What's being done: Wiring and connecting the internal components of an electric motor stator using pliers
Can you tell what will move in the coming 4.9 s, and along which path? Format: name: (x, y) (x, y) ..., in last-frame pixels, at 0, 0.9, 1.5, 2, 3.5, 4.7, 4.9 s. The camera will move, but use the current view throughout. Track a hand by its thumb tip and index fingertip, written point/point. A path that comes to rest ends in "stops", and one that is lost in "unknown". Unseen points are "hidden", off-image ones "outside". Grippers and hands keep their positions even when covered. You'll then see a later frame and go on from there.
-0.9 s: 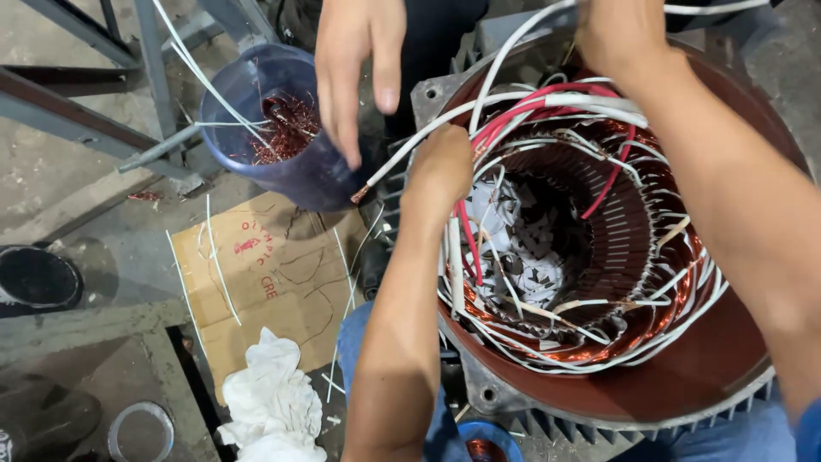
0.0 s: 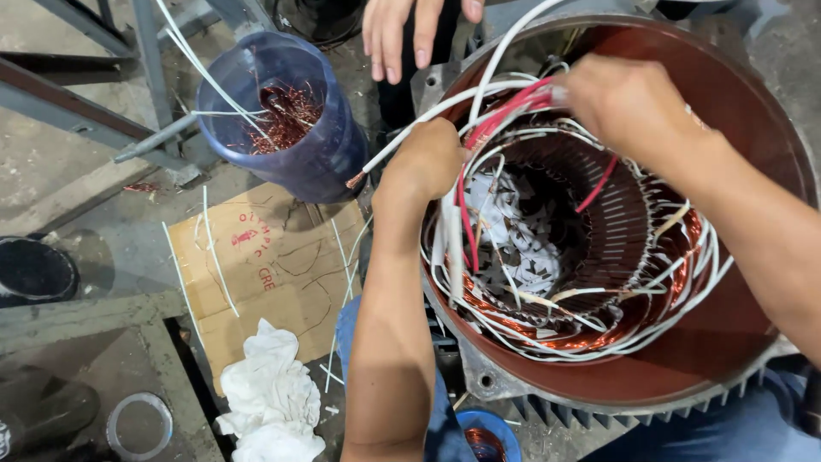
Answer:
bundle of red and white stator lead wires: (513, 103) (567, 86) (568, 85) (570, 98) (491, 96) (543, 87) (556, 96)
left hand: (467, 155)/(448, 159) (486, 151)/(506, 148) (495, 154)/(505, 115) (490, 178)/(518, 146) (454, 167)/(470, 159) (450, 133)/(468, 110) (453, 141)/(484, 111)
right hand: (556, 93)/(560, 90) (641, 109)/(631, 68) (640, 113)/(644, 81) (617, 121)/(620, 107) (502, 63)/(501, 49) (578, 66)/(578, 64) (545, 175)/(532, 162)

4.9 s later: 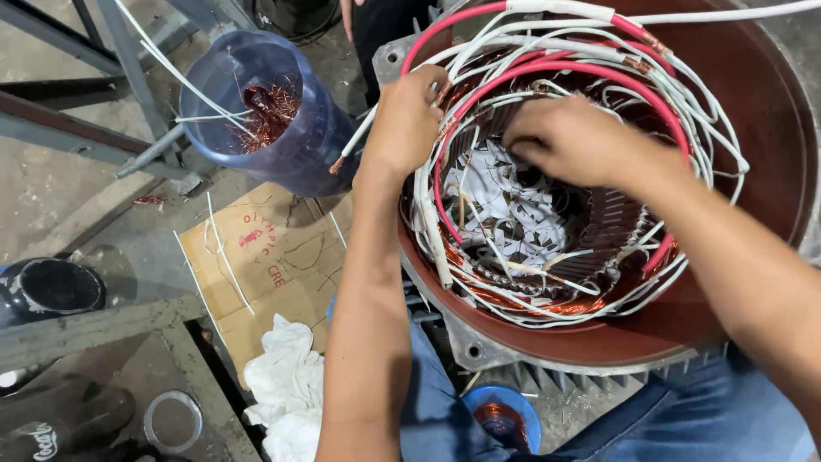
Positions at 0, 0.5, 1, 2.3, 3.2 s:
bundle of red and white stator lead wires: (513, 58) (528, 58) (530, 51) (527, 51) (565, 64)
left hand: (419, 118)/(447, 83) (444, 133)/(444, 124) (422, 128)/(428, 131) (450, 175)/(429, 128) outside/(530, 447)
right hand: (515, 141)/(502, 130) (476, 153)/(476, 147) (467, 164)/(453, 137) (518, 175)/(508, 156) unknown

